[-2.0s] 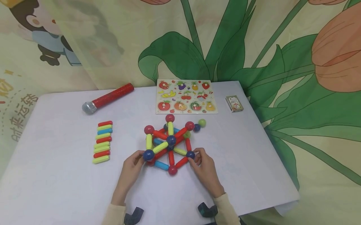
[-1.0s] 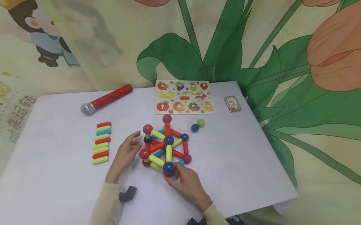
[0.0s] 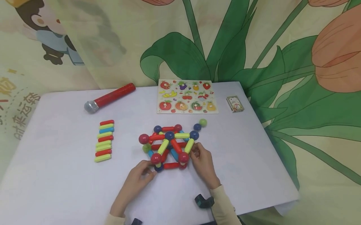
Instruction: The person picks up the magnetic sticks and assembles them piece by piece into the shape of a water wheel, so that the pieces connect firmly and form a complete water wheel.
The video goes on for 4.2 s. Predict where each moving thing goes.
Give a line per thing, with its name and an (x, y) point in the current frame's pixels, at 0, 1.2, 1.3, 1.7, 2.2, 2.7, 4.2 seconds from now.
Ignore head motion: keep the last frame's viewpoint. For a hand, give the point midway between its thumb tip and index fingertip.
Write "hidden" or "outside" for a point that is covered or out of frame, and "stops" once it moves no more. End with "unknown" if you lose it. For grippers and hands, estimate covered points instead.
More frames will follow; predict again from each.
yellow-green magnetic stick: (103, 158) (148, 154) (161, 156) (170, 158) stops
red magnetic stick: (104, 153) (104, 153) (104, 153) (104, 153) (104, 153) (104, 153) (143, 155)
left hand: (154, 169) (143, 159) (154, 160) (167, 162) (151, 157) (97, 156) (143, 154)

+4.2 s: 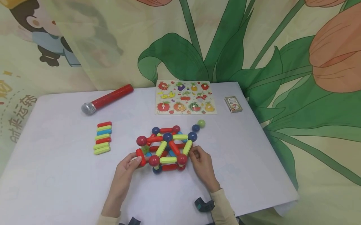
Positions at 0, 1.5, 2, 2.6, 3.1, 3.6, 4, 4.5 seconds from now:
red magnetic stick: (141, 157) (149, 150) (150, 152) (149, 152) (148, 151) (149, 152) (148, 151) (146, 155)
left hand: (141, 155) (136, 140) (143, 146) (145, 151) (145, 149) (145, 149) (146, 147) (144, 141)
right hand: (189, 153) (188, 154) (186, 155) (185, 153) (188, 145) (188, 145) (185, 143) (183, 135)

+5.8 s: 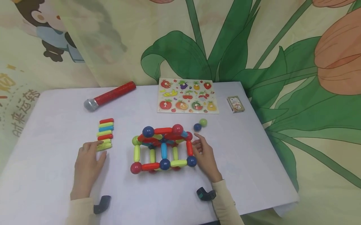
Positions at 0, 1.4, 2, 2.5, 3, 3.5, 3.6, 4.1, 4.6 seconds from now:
yellow-green magnetic stick: (104, 147) (152, 160) (158, 161) stops
yellow-green magnetic stick: (105, 142) (105, 142) (105, 142) (104, 141) (104, 143) (128, 145) (135, 147) (149, 148) (150, 146)
left hand: (103, 149) (152, 162) (155, 162) (107, 143) (101, 145) (127, 145) (134, 147) (148, 148) (148, 146)

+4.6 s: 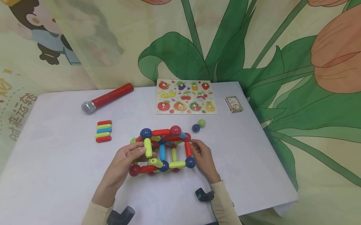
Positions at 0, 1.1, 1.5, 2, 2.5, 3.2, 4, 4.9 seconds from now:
red magnetic stick: (103, 139) (103, 139) (103, 139) (103, 139) (103, 139) (104, 139) (116, 147) (176, 175)
dark blue magnetic ball: (196, 128) (192, 133) (183, 150) (151, 164) stops
left hand: (146, 148) (139, 163) (143, 167) (143, 168) (140, 167) (100, 141) (115, 150) (171, 177)
right hand: (189, 144) (190, 134) (183, 148) (150, 165) (156, 162) (203, 149) (203, 150) (173, 171)

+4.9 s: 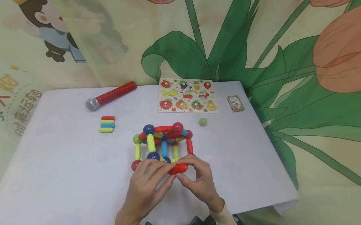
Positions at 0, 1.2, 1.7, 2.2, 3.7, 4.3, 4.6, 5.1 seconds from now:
red magnetic stick: (178, 169) (174, 158) stops
yellow-green magnetic stick: (106, 130) (106, 130) (107, 131) (117, 134) (184, 140) stops
left hand: (173, 172) (104, 140) (101, 133) (116, 138) (128, 153) stops
right hand: (175, 167) (177, 159) (194, 156) (195, 150) (185, 135) (190, 133) (205, 120) (199, 125)

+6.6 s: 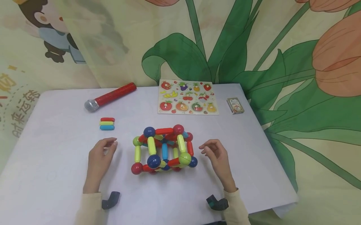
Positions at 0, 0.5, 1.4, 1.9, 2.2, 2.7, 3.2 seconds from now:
light blue magnetic stick: (107, 128) (107, 128) (121, 147) (142, 162) stops
left hand: (114, 142) (102, 128) (118, 150) (140, 165) (141, 167) (110, 139) (104, 125)

